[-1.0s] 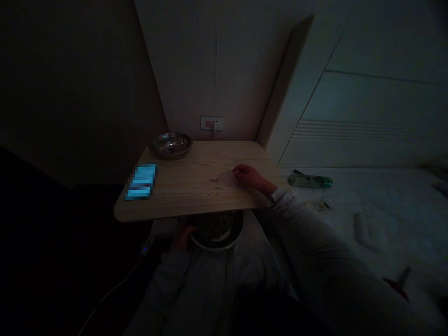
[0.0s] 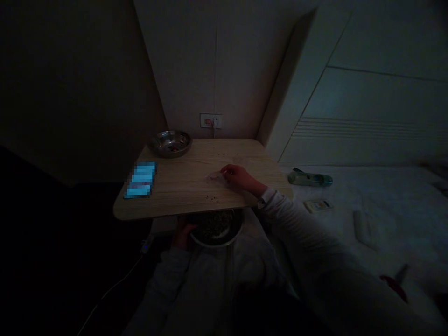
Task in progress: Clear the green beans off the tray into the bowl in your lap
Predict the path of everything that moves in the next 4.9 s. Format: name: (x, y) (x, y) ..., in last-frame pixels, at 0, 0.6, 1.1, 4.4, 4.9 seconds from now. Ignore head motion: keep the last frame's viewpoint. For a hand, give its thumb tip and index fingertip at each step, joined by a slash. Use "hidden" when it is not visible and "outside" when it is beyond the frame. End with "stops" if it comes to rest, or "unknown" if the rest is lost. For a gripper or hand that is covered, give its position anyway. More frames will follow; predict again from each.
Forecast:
thin translucent white sheet: (216, 177) (208, 189) (208, 200) (211, 184) (211, 186)
small green bean scraps: (212, 196) (210, 198) (209, 207) (211, 194) (211, 194)
right hand: (224, 175)/(218, 175) (217, 183)/(210, 184) (214, 194)/(208, 195) (219, 177)/(213, 178) (220, 180)/(214, 181)

